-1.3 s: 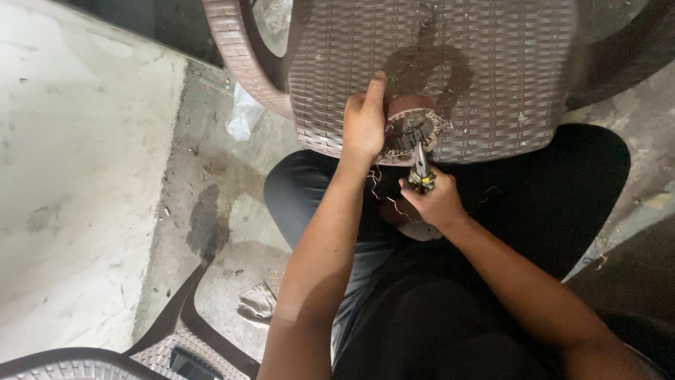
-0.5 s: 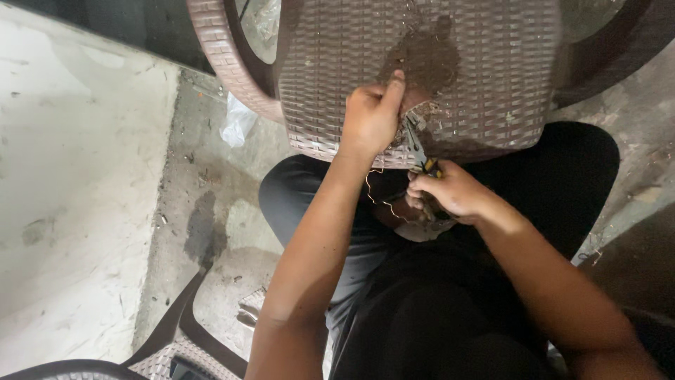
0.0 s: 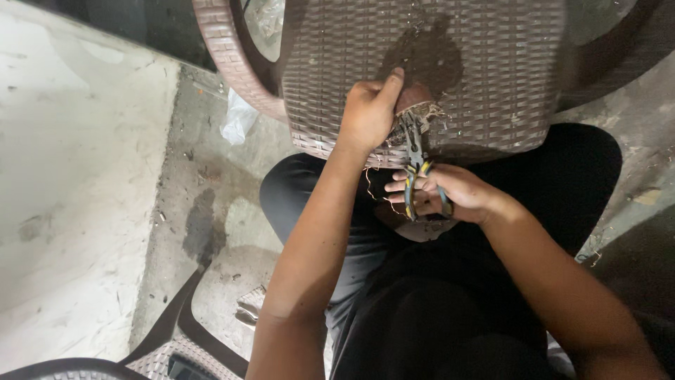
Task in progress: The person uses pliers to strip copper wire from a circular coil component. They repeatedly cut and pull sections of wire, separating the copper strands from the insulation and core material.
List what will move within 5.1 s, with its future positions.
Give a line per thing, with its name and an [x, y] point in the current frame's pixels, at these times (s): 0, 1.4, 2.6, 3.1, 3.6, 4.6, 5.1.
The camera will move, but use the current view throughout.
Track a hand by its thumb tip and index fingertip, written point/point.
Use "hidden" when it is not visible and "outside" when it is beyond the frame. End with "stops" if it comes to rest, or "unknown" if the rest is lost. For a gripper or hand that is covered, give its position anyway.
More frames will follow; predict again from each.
yellow and black needle-nose pliers: [418, 166] [421, 165] [450, 159] [457, 163] [453, 165] [442, 169] [445, 174]
round rust-brown coil with copper wire: [416, 110] [407, 110] [401, 121] [406, 127] [413, 128] [415, 127] [436, 122]
left hand: [399, 72]/[396, 107] [371, 65]/[388, 91] [367, 65]/[391, 75] [368, 76]/[392, 83] [380, 76]/[389, 116] [385, 74]/[387, 117] [428, 88]/[418, 126]
right hand: [424, 184]/[394, 172] [403, 187]/[411, 182] [451, 178]/[459, 150] [456, 180]/[463, 154] [455, 188]/[462, 159] [439, 192]/[442, 169] [448, 187]/[436, 191]

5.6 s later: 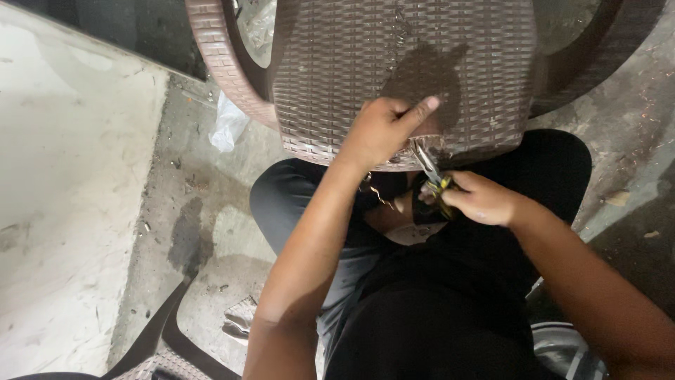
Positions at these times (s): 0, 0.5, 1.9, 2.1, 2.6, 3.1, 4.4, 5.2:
yellow and black needle-nose pliers: [437, 180] [505, 150] [465, 185] [440, 172] [418, 180] [408, 178] [402, 153] [404, 149]
round rust-brown coil with copper wire: [425, 134] [418, 117] [487, 90] [449, 87] [407, 107] [412, 127] [409, 108] [408, 102]
left hand: [432, 105]/[400, 141] [446, 128]/[418, 128] [496, 121]/[386, 68] [429, 106]/[424, 128] [384, 79]/[377, 112] [390, 101]/[379, 134] [399, 88]/[391, 107] [394, 63]/[394, 97]
right hand: [442, 196]/[425, 192] [472, 175]/[472, 158] [444, 145]/[463, 141] [425, 141]/[437, 137] [406, 199]/[401, 179] [412, 180]/[385, 178] [405, 151]/[384, 158] [388, 167]/[392, 170]

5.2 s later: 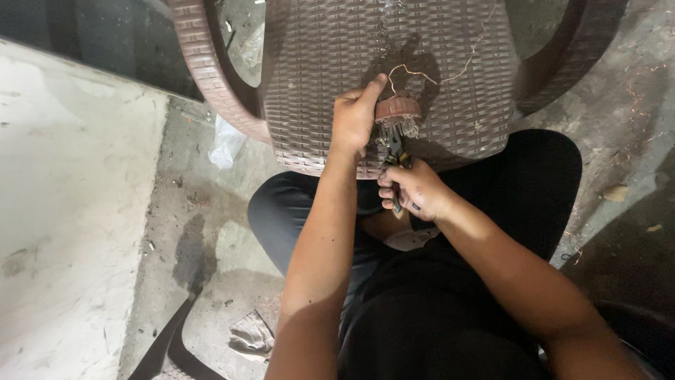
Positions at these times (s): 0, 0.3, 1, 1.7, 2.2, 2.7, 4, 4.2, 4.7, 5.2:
yellow and black needle-nose pliers: [397, 157] [394, 159] [395, 164] [392, 162] [398, 159] [406, 155] [411, 158] [410, 156] [404, 155] [413, 155]
round rust-brown coil with copper wire: [398, 112] [387, 112] [380, 115] [385, 118] [391, 118] [393, 116] [385, 109] [384, 104] [394, 110] [387, 109]
left hand: [381, 76]/[383, 108] [365, 82]/[386, 91] [353, 84]/[367, 90] [353, 97]/[356, 125] [359, 99]/[364, 129] [364, 87]/[364, 126] [353, 74]/[375, 84] [350, 75]/[375, 88] [360, 88]/[369, 124] [350, 80]/[372, 91]
right hand: [383, 176]/[386, 178] [380, 181]/[382, 181] [380, 188]/[384, 187] [401, 156]/[375, 172] [401, 158]/[381, 170] [396, 174]/[400, 174] [404, 188]/[408, 174] [400, 173]/[396, 173] [406, 156]/[396, 169] [398, 180]/[403, 178]

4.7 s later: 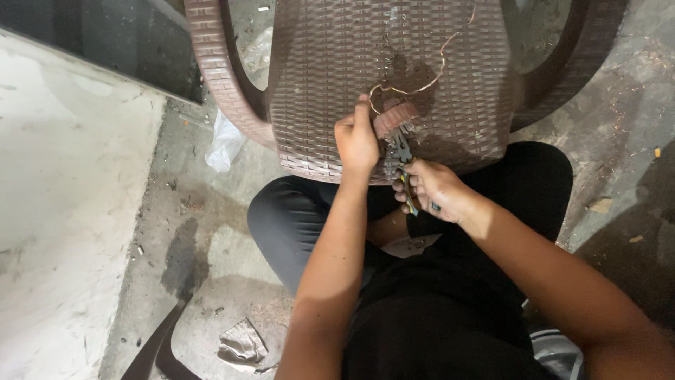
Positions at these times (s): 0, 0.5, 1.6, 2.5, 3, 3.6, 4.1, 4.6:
yellow and black needle-nose pliers: [403, 164] [412, 164] [415, 172] [413, 181] [424, 174] [428, 177] [423, 174] [424, 172]
round rust-brown coil with copper wire: [394, 119] [387, 118] [389, 119] [387, 135] [396, 127] [390, 131] [402, 137] [395, 130]
left hand: [362, 97]/[370, 133] [352, 89]/[373, 100] [351, 86]/[373, 97] [349, 114]/[369, 134] [362, 93]/[377, 122] [353, 102]/[375, 105] [361, 117]/[364, 153] [358, 95]/[386, 106]
right hand: [405, 165]/[395, 177] [397, 188]/[402, 186] [402, 190]/[405, 190] [401, 208]/[408, 206] [414, 203]/[423, 184] [421, 203]/[428, 184] [417, 183]/[411, 191] [415, 201]/[420, 188]

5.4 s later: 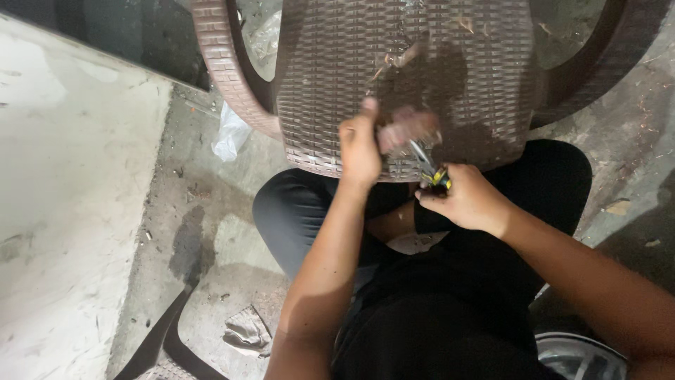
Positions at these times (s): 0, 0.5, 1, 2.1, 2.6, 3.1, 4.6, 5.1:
yellow and black needle-nose pliers: [432, 172] [431, 183] [486, 167] [433, 137] [436, 74] [444, 104] [427, 215] [435, 192]
round rust-brown coil with copper wire: [407, 132] [400, 134] [397, 146] [397, 207] [382, 201] [381, 148] [439, 166] [449, 203]
left hand: [369, 103]/[378, 140] [352, 105]/[374, 110] [345, 93]/[374, 125] [370, 169]/[368, 186] [364, 155]/[363, 179] [323, 116]/[364, 120] [418, 124]/[411, 165] [429, 183]/[412, 210]
right hand: [417, 198]/[425, 188] [438, 200]/[415, 188] [485, 187]/[483, 145] [444, 159]/[448, 147] [439, 97]/[448, 100] [447, 127]/[448, 128] [436, 223]/[407, 214] [438, 212]/[417, 211]

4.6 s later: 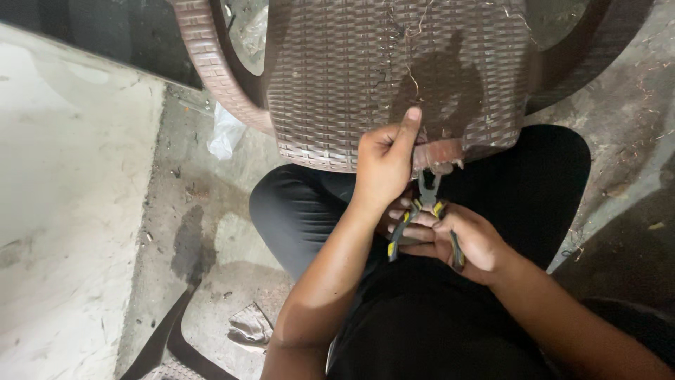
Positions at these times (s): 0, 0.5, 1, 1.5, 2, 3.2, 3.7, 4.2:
yellow and black needle-nose pliers: [427, 206] [434, 183] [439, 175] [422, 192] [421, 194] [413, 184] [411, 177] [407, 175]
round rust-brown coil with copper wire: [437, 155] [448, 192] [446, 190] [426, 154] [426, 146] [414, 127] [411, 131] [410, 123]
left hand: [414, 113]/[409, 156] [427, 173]/[410, 201] [415, 152]/[407, 186] [387, 109]/[389, 160] [383, 107]/[391, 156] [389, 87]/[383, 136] [383, 92]/[375, 135] [387, 85]/[377, 132]
right hand: [436, 214]/[406, 206] [438, 203]/[416, 202] [419, 216]/[419, 191] [411, 212]/[411, 202] [431, 196]/[395, 196] [415, 194]/[394, 189] [408, 186]/[395, 186] [394, 196]/[399, 191]

